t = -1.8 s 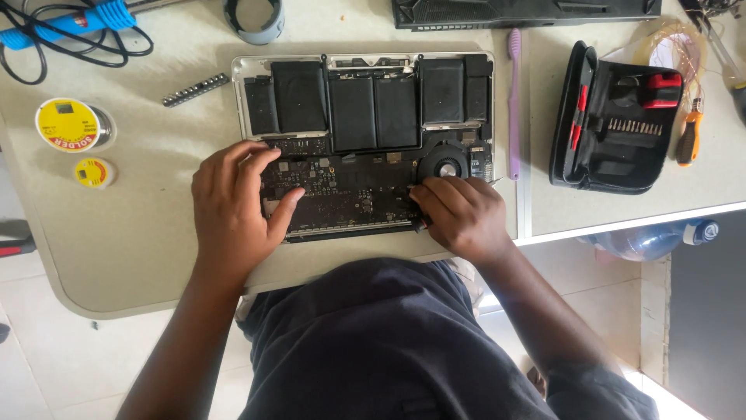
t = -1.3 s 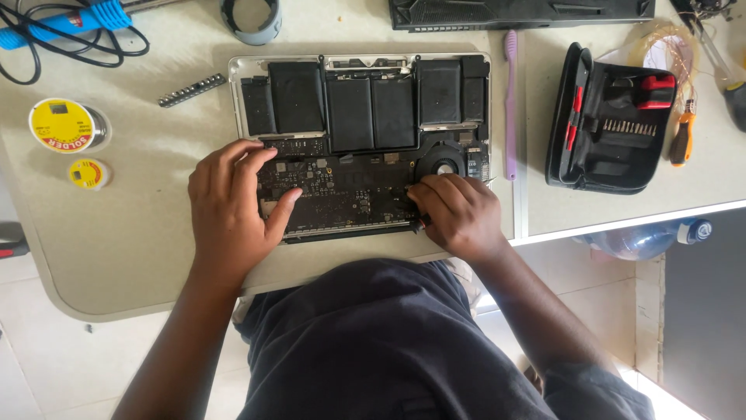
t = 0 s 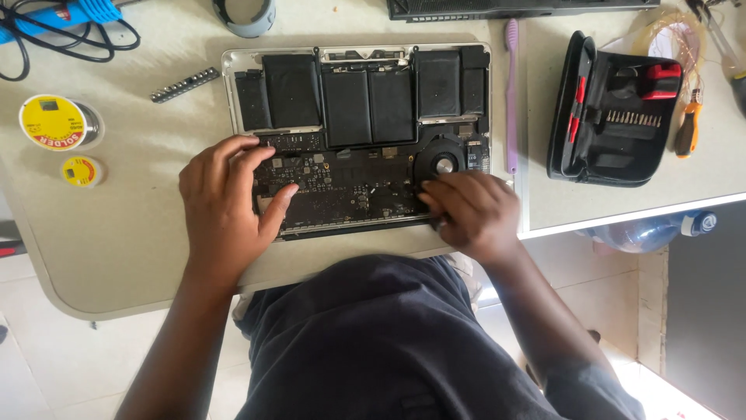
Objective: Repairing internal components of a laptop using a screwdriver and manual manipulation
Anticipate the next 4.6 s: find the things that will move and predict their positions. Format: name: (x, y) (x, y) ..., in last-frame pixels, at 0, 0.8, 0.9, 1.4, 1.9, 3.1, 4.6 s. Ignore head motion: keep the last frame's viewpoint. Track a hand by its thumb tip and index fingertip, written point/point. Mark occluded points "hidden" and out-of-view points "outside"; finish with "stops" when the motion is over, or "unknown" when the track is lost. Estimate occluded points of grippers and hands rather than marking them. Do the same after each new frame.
black precision screwdriver: (464, 207) (450, 206) (449, 203) (437, 188) (436, 186) (496, 186) (500, 189)
left hand: (295, 186)/(272, 150) (397, 235)/(398, 175) (405, 233)/(398, 168) (414, 217)/(395, 154) (410, 218)/(395, 153) (349, 228)/(298, 161) (277, 145)/(243, 121)
right hand: (432, 201)/(431, 189) (420, 197)/(418, 191) (426, 202)/(418, 193) (423, 174)/(421, 184) (412, 169)/(422, 179) (472, 178)/(475, 159) (479, 175)/(496, 160)

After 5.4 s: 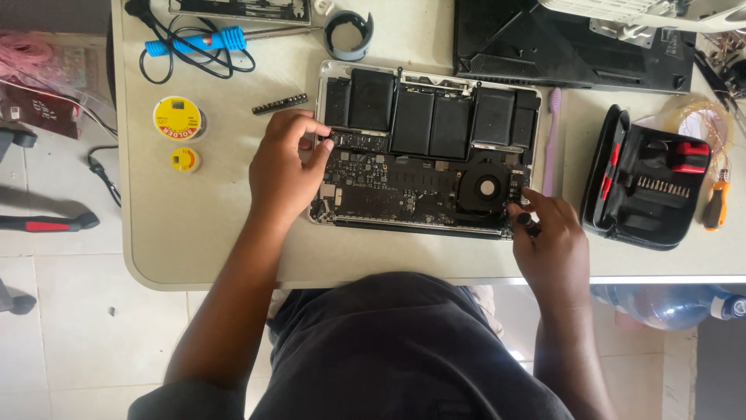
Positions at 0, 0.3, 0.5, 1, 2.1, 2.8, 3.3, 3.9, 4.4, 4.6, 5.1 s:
black precision screwdriver: (529, 224) (528, 223) (527, 223) (529, 226) (512, 237) (499, 235) (494, 232) (501, 236) (552, 250) (565, 255) (533, 249)
left hand: (325, 145)/(324, 135) (326, 143)/(324, 137) (327, 146)/(324, 136) (335, 148)/(324, 138) (381, 201)/(364, 168) (412, 227)/(415, 208) (452, 220)/(453, 206) (457, 218)/(455, 214) (462, 216)/(465, 209) (464, 218)/(475, 207) (464, 216)/(472, 217)
right hand: (511, 207)/(525, 193) (510, 206)/(524, 192) (508, 205)/(522, 190) (509, 208)/(523, 193) (485, 227)/(498, 197) (484, 219)/(486, 214) (487, 224)/(488, 217) (492, 224)/(493, 217) (528, 232)/(530, 225) (547, 232)/(548, 228) (511, 228)/(522, 223)

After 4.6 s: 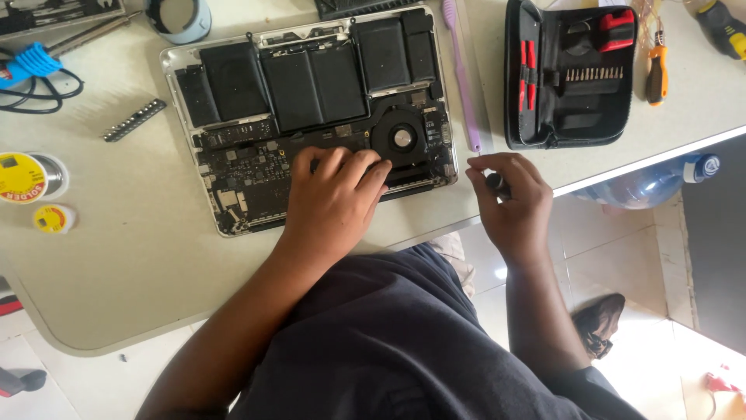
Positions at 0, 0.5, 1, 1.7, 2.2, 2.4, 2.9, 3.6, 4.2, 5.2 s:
black precision screwdriver: (499, 187) (464, 191) (452, 191) (449, 185) (448, 186) (445, 187) (443, 184) (444, 188) (404, 182) (374, 166)
left hand: (380, 181)/(386, 167) (381, 178)/(387, 178) (386, 185)/(388, 178) (381, 168)/(384, 173) (403, 165)/(401, 178) (404, 163)/(407, 166) (410, 161)/(409, 165) (376, 195)/(372, 180) (260, 220)/(227, 190) (286, 224)/(195, 169)
right hand: (475, 167)/(473, 163) (437, 175)/(445, 166) (445, 176)/(445, 173) (455, 181)/(449, 178) (452, 173)/(451, 175) (451, 173)/(448, 168) (446, 178)/(445, 167) (420, 181)/(427, 164) (386, 173)/(387, 161) (370, 161)/(370, 170)

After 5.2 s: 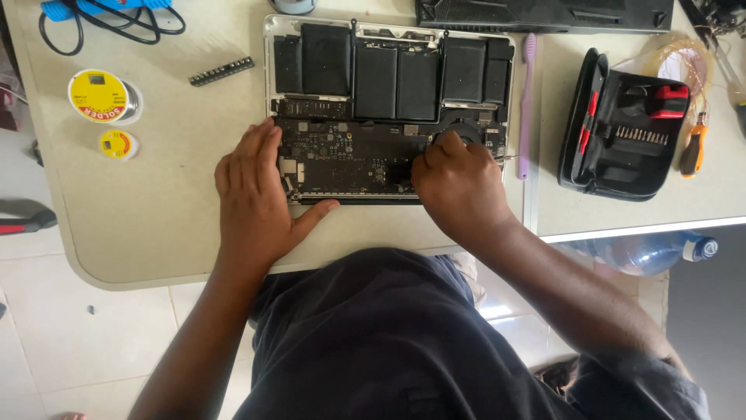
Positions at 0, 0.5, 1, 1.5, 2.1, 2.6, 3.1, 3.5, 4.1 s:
black precision screwdriver: (434, 169) (432, 169) (430, 170) (433, 173) (456, 173) (449, 168) (447, 165) (457, 167) (451, 190)
left hand: (343, 202)/(278, 129) (346, 205)/(269, 128) (344, 206)/(265, 126) (346, 209)/(269, 127) (388, 194)/(363, 133) (414, 199)/(417, 135) (419, 198)/(416, 138) stops
right hand: (431, 164)/(429, 171) (431, 160)/(427, 166) (433, 166)/(430, 171) (431, 172)/(432, 170) (445, 169)/(433, 171) (436, 165)/(429, 171) (435, 160)/(430, 168) (440, 172)/(434, 165) (442, 188)/(445, 170)

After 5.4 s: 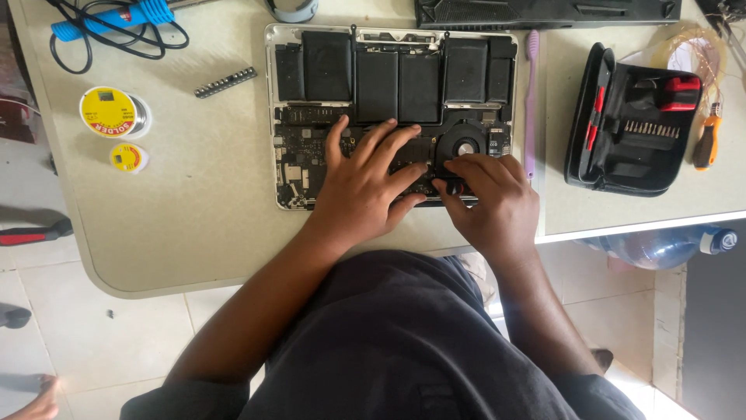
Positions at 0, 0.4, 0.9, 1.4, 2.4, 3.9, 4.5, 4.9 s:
black precision screwdriver: (457, 187) (456, 188) (457, 188) (456, 186) (455, 186) (464, 181) (464, 198) (477, 187)
right hand: (447, 180)/(452, 167) (444, 182)/(451, 169) (445, 182)/(452, 169) (448, 180)/(450, 167) (448, 179)/(448, 166) (457, 173)/(448, 158) (448, 188)/(441, 181) (470, 176)/(460, 164)

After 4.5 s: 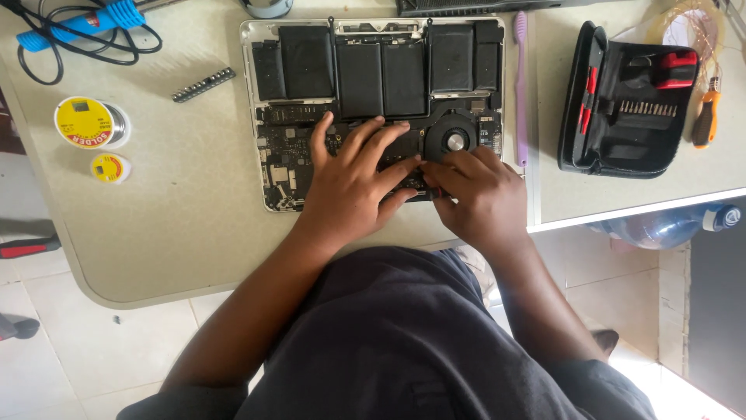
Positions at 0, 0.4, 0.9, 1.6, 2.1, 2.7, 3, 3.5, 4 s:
black precision screwdriver: (455, 190) (468, 178) (457, 155) (451, 149) (448, 157) (447, 175) (444, 178) (446, 175) (446, 171)
left hand: (419, 188)/(413, 163) (416, 187)/(414, 168) (415, 190)/(411, 168) (415, 188)/(409, 170) (415, 188)/(408, 174) (392, 179)/(389, 171) (396, 180)/(392, 172) (396, 178)/(388, 177) (397, 178)/(384, 178)
right hand: (439, 181)/(431, 175) (461, 167)/(449, 156) (448, 152)/(439, 141) (432, 149)/(437, 154) (436, 151)/(435, 154) (435, 174)/(433, 159) (435, 174)/(431, 162) (428, 171)/(430, 168) (435, 165)/(432, 164)

